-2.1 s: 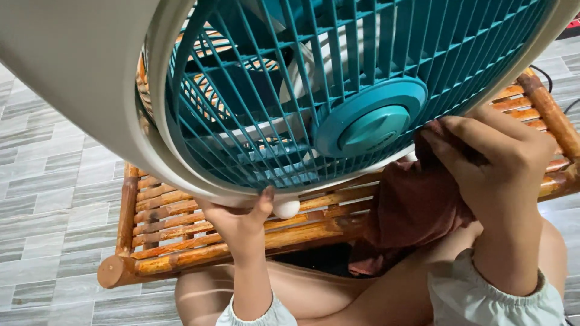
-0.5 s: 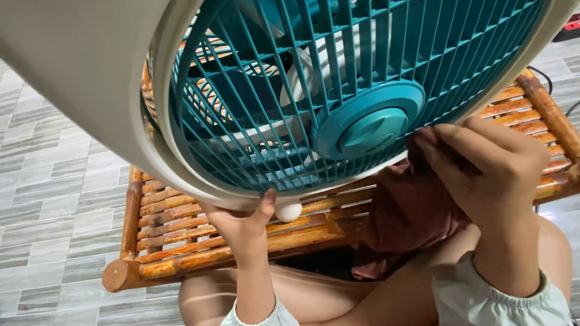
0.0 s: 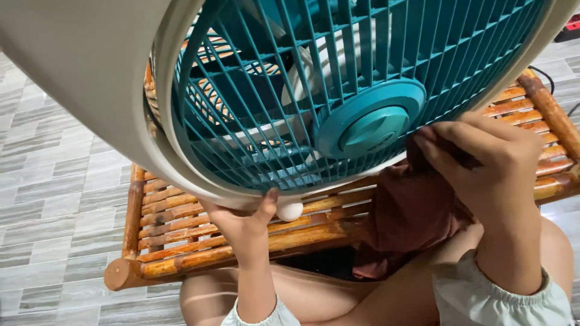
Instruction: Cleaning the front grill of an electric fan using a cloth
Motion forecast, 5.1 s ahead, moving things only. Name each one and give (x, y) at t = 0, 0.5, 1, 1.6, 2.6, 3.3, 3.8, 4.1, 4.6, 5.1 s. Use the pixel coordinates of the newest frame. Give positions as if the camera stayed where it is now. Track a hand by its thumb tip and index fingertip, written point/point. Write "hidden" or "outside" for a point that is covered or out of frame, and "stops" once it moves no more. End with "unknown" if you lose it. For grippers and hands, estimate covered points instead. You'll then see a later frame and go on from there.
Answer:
maroon cloth: (412, 206) (412, 214) (415, 210) (411, 218) (414, 210) (373, 264) (357, 269) (338, 242) (315, 258) (347, 242)
left hand: (274, 196)/(204, 169) (272, 195)/(199, 169) (275, 197)/(205, 168) (276, 196)/(199, 168) (273, 193)/(206, 168) (256, 246)/(219, 227) (354, 260)/(344, 223) (319, 260)/(279, 267) (288, 285)/(250, 287) (248, 272)/(194, 296)
right hand: (423, 137)/(434, 133) (413, 152)/(418, 144) (425, 138)/(438, 130) (416, 153)/(422, 142) (418, 152)/(426, 139) (384, 215)/(369, 213) (338, 242)/(347, 224) (374, 205)/(385, 194) (370, 267)/(380, 241) (448, 202)/(428, 189)

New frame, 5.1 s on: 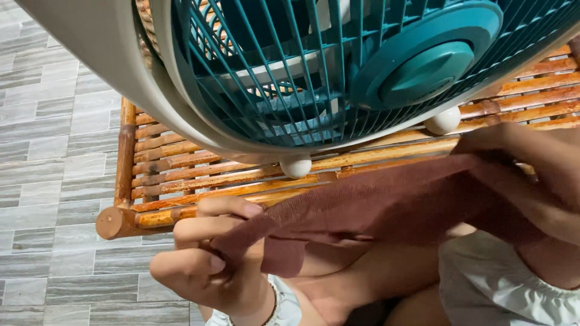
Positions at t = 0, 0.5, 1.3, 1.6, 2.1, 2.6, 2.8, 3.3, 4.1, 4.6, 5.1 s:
maroon cloth: (372, 206) (423, 205) (355, 217) (359, 220) (326, 236) (308, 210) (302, 203) (322, 206) (336, 210) (347, 215) (388, 215)
left hand: (262, 236)/(201, 261) (389, 261)/(366, 209) (319, 205)/(343, 187) (326, 227)/(337, 207) (334, 203)/(318, 190) (316, 186)/(293, 176) (309, 186)/(292, 175) (319, 189)/(311, 177) (333, 224)/(333, 214) (328, 225)/(324, 222) (297, 222)/(287, 228)
right hand: (481, 167)/(460, 152) (467, 173)/(449, 165) (383, 289)/(369, 222) (371, 257)/(358, 152) (295, 277)/(307, 153) (291, 260)/(306, 217) (308, 224)/(314, 200) (354, 263)/(329, 240) (330, 239)/(298, 168) (341, 261)/(339, 193) (382, 231)/(373, 191)

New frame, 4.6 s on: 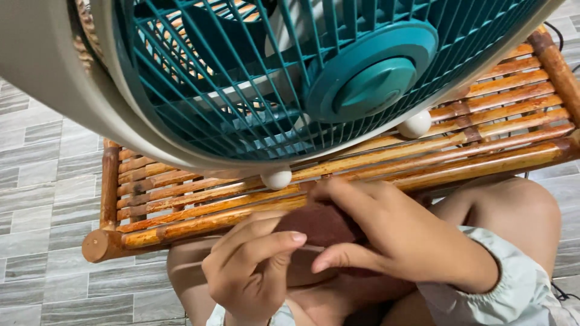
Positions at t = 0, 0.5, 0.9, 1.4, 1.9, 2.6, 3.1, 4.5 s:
maroon cloth: (322, 228) (361, 226) (464, 170) (450, 172) (435, 170) (410, 161) (401, 162) (399, 178)
left hand: (302, 239)/(298, 236) (275, 237)/(261, 244) (252, 171)/(152, 166) (273, 163)/(172, 152) (275, 155)/(169, 157) (274, 156)/(170, 151) stops
right hand: (317, 273)/(315, 205) (356, 242)/(346, 204) (453, 124)/(472, 89) (440, 123)/(453, 99) (424, 107)/(448, 89) (395, 123)/(418, 107) (391, 115)/(412, 100) (396, 113)/(412, 131)

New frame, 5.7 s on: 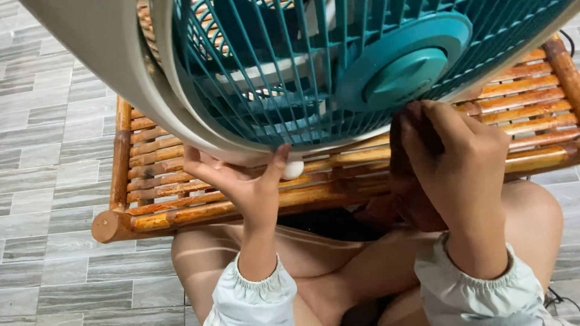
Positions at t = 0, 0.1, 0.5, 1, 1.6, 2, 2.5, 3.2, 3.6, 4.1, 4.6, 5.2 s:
maroon cloth: (408, 177) (406, 174) (409, 174) (411, 164) (409, 168) (407, 172) (415, 178) (404, 175) (402, 173) (407, 174) (408, 172) (416, 183)
right hand: (408, 119)/(416, 111) (412, 113)/(420, 99) (413, 111)/(422, 100) (420, 109)/(429, 98) (413, 111)/(420, 107) (411, 115)/(420, 118) (408, 123)/(433, 145) (408, 114)/(420, 125) (412, 113)/(418, 108) (407, 115)/(416, 110) (406, 116)/(416, 112) (410, 110)/(424, 98)

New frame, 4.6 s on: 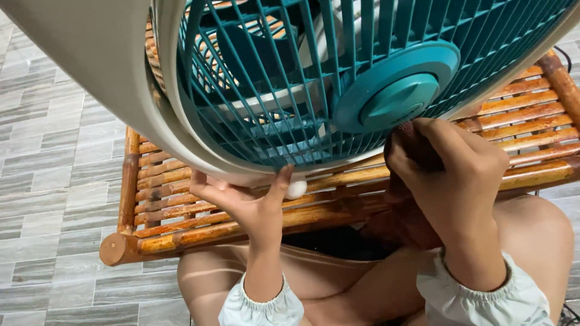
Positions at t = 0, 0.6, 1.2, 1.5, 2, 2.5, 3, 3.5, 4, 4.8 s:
maroon cloth: (405, 190) (412, 201) (412, 209) (411, 202) (406, 206) (401, 201) (399, 202) (396, 195) (399, 201) (402, 194)
right hand: (401, 136)/(410, 132) (403, 131)/(416, 120) (400, 137)/(411, 141) (401, 132)/(417, 112) (402, 153)/(404, 140) (397, 144)/(401, 144) (395, 137)/(402, 144) (397, 129)/(406, 142) (395, 149)/(401, 150) (405, 152)/(413, 155)

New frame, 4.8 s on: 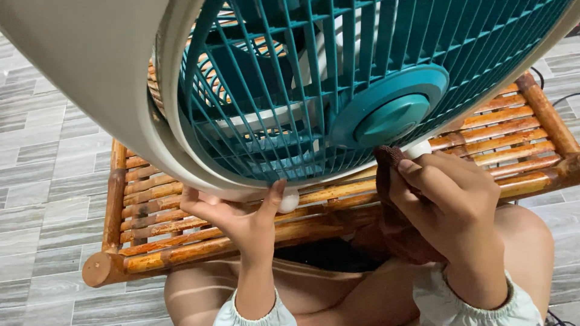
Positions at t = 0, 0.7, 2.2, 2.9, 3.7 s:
maroon cloth: (394, 213) (391, 211) (385, 210) (385, 211) (376, 218)
right hand: (396, 171)/(405, 174) (377, 162)/(403, 168) (377, 172)/(386, 156) (383, 152)/(392, 148) (373, 174)/(389, 150)

